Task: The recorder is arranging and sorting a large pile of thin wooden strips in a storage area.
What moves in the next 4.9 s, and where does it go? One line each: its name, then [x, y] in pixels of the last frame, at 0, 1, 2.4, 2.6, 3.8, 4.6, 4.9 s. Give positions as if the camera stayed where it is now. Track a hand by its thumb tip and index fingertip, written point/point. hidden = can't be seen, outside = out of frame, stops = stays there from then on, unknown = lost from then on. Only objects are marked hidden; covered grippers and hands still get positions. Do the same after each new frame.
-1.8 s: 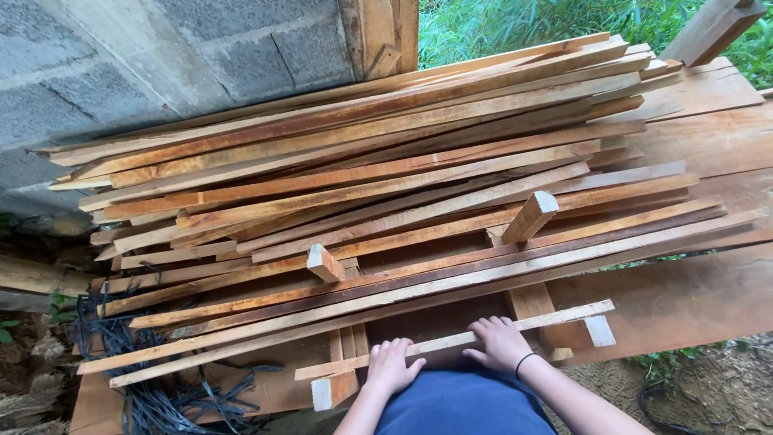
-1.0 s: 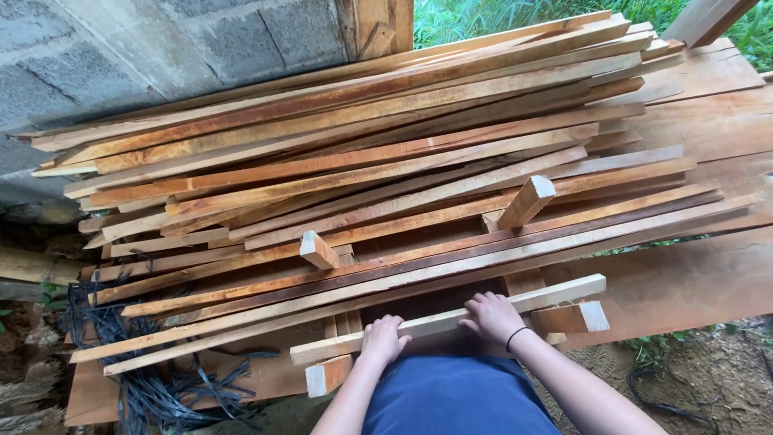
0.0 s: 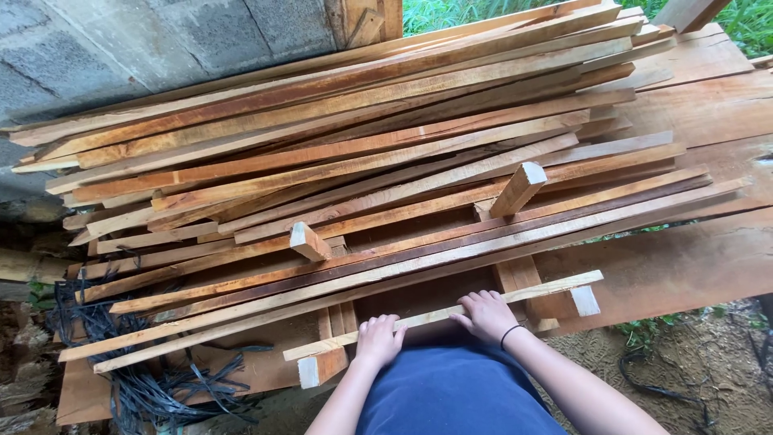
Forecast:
long pale wooden strip: [423, 277] [423, 277] [432, 305] [432, 304] [435, 305] [441, 303] [446, 301]
left hand: [404, 326]/[393, 319] [396, 308]/[382, 286] [401, 318]/[391, 313] [406, 318]/[385, 310] [409, 337]/[391, 305] [408, 315]/[388, 307] [414, 288]/[391, 265]
right hand: [451, 315]/[463, 303] [459, 283]/[467, 263] [458, 307]/[470, 295] [453, 307]/[475, 296] [457, 317]/[469, 292] stops

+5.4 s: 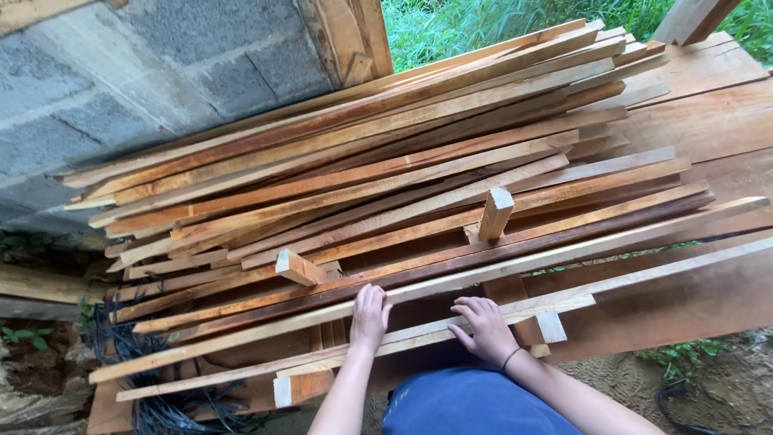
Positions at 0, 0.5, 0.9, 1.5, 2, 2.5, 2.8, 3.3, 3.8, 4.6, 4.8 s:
long cream wooden strip with tan ends: [432, 286] [427, 300] [425, 303] [423, 304] [422, 310] stops
orange-brown mottled wooden strip: hidden [429, 279] [429, 279] [429, 279] [429, 279] [429, 279] [429, 279] [427, 292] [431, 300] [431, 293] [433, 292]
left hand: [393, 307]/[386, 297] [392, 311]/[383, 305] [391, 317]/[380, 306] [390, 319]/[384, 309] [391, 317]/[384, 317] [395, 319]/[384, 316] [389, 312]/[381, 296] [392, 307]/[384, 299] [386, 312]/[378, 305] [387, 298]/[381, 300] [387, 304]/[378, 294]
right hand: [451, 328]/[452, 309] [437, 303]/[443, 288] [435, 308]/[444, 287] [440, 308]/[445, 294] [434, 310]/[449, 303] [433, 313]/[449, 303] [432, 301]/[438, 282] [435, 293]/[446, 282] [440, 285]/[456, 276] [438, 290]/[453, 285] [439, 293]/[449, 279]

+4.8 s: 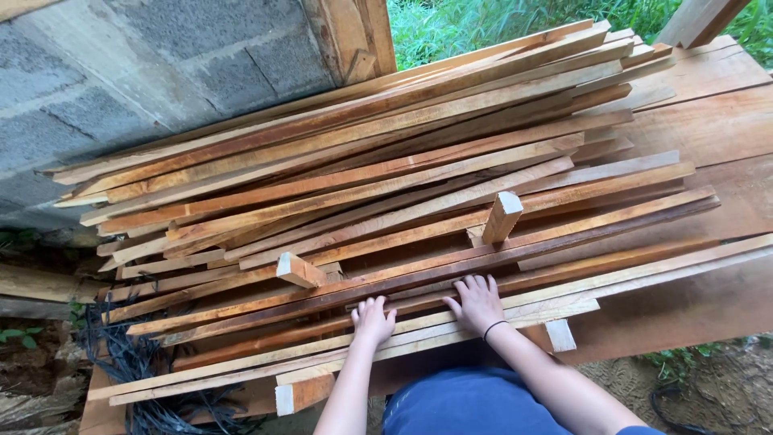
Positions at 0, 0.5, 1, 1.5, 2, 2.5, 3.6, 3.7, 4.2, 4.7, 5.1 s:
dark reddish-brown wooden strip: [440, 273] [440, 273] [440, 273] [433, 274] [429, 293] [435, 312] [434, 333] [436, 332] [431, 334] [426, 338] [433, 332]
left hand: [394, 311]/[384, 301] [395, 316]/[390, 309] [401, 326]/[392, 315] [387, 300]/[379, 281] [391, 314]/[388, 304] [402, 330]/[384, 302] [398, 351]/[394, 336] [399, 355]/[398, 336] [405, 351]/[400, 335] [397, 354]/[397, 344] [399, 355]/[402, 332]
right hand: [446, 300]/[456, 285] [445, 303]/[453, 294] [443, 310]/[456, 300] [444, 296]/[450, 287] [438, 298]/[446, 272] [444, 322]/[449, 299] [456, 338]/[453, 320] [459, 341]/[458, 323] [444, 344]/[448, 324] [446, 346]/[447, 333] [448, 341]/[442, 325]

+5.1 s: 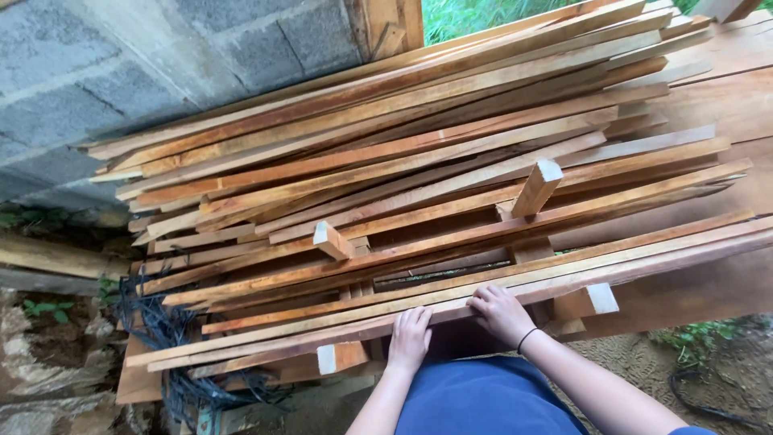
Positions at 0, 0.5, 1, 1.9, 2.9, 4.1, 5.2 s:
brown wooden strip with tapered tip: hidden hidden [451, 265] [451, 271] [456, 286] [461, 294] [455, 299]
golden orange wooden strip: [452, 239] [452, 239] [452, 239] [452, 239] [452, 239] [452, 239] [449, 257]
left hand: [427, 331]/[430, 308] [435, 333]/[426, 315] [418, 281]/[404, 266] [411, 284]/[399, 280] [415, 296]/[417, 288] [431, 328]/[417, 303] [423, 308]/[419, 313]
right hand: [476, 317]/[470, 301] [474, 321]/[466, 305] [448, 265]/[459, 252] [455, 270]/[468, 261] [466, 286]/[470, 276] [481, 318]/[477, 286] [455, 265]/[451, 243]

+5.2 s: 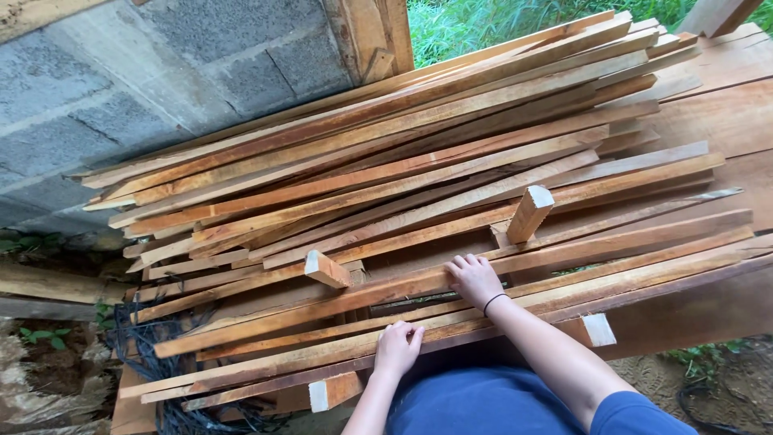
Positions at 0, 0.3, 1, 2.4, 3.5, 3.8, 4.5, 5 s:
golden orange wooden strip: [447, 277] [450, 280] [449, 292] [455, 311] stops
thin pointed wooden strip with bark edge: [465, 257] [465, 257] [465, 257] [465, 257] [461, 278] [462, 291] [461, 297] [457, 302]
left hand: [420, 330]/[417, 335] [414, 314]/[410, 308] [407, 299]/[401, 301] [426, 336]/[408, 323] [417, 324]/[409, 327] [413, 323]/[409, 323] [412, 324]/[409, 315] [415, 321]/[397, 299]
right hand: [453, 284]/[448, 263] [453, 282]/[458, 271] [458, 291]/[467, 282] [468, 349]/[478, 296] [442, 283]/[456, 278] [440, 292]/[461, 287] [448, 299]/[458, 291] [445, 313]/[456, 297]

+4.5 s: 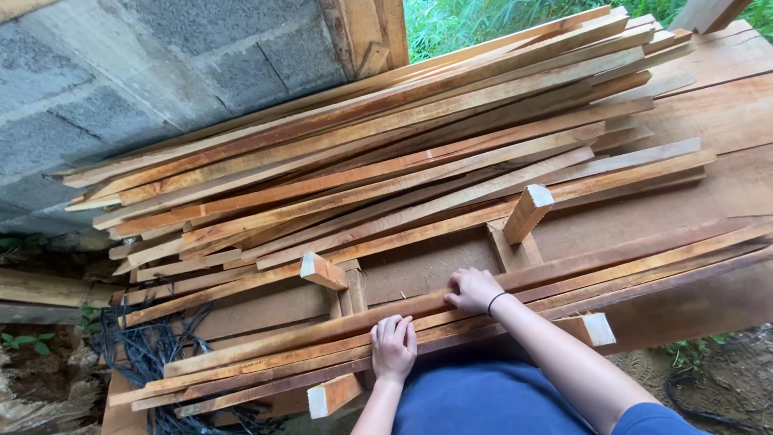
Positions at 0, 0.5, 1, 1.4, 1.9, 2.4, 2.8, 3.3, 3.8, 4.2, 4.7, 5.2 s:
dark reddish-brown wooden strip: [459, 341] [459, 341] [459, 341] [459, 341] [459, 341] [459, 341] [459, 341] [456, 340] [458, 326] [455, 307] [452, 297] [459, 297]
brown wooden strip with tapered tip: [452, 330] [452, 330] [452, 330] [452, 330] [452, 330] [452, 330] [452, 330] [446, 332] [446, 320] [444, 300] [442, 290] [450, 291]
golden orange wooden strip: [454, 315] [454, 315] [454, 315] [454, 315] [454, 315] [454, 315] [454, 315] [450, 318] [451, 306] [449, 287] [447, 277] [456, 278]
thin pointed wooden strip with bark edge: [459, 296] [456, 302] [459, 299] [458, 299] [458, 299] [458, 299] [458, 299] [447, 308] [448, 296] [447, 278] [445, 267] [454, 266]
left hand: [412, 326]/[409, 317] [415, 323]/[396, 301] [411, 306]/[401, 310] [409, 308]/[398, 317] [408, 313]/[398, 308] [409, 313]/[396, 307] [384, 384]/[398, 363] [392, 352]/[402, 335] [395, 337]/[405, 324] [403, 316]/[412, 305] [396, 336]/[410, 330] [405, 334]/[398, 310]
right hand: [446, 299]/[456, 290] [444, 313]/[454, 297] [444, 327]/[451, 290] [445, 332]/[453, 294] [499, 332]/[480, 284] [487, 332]/[475, 282] [486, 328]/[473, 282] [500, 335]/[470, 291] [502, 318]/[471, 280] [497, 299]/[466, 260] [490, 279]/[463, 248] [486, 312]/[482, 269]

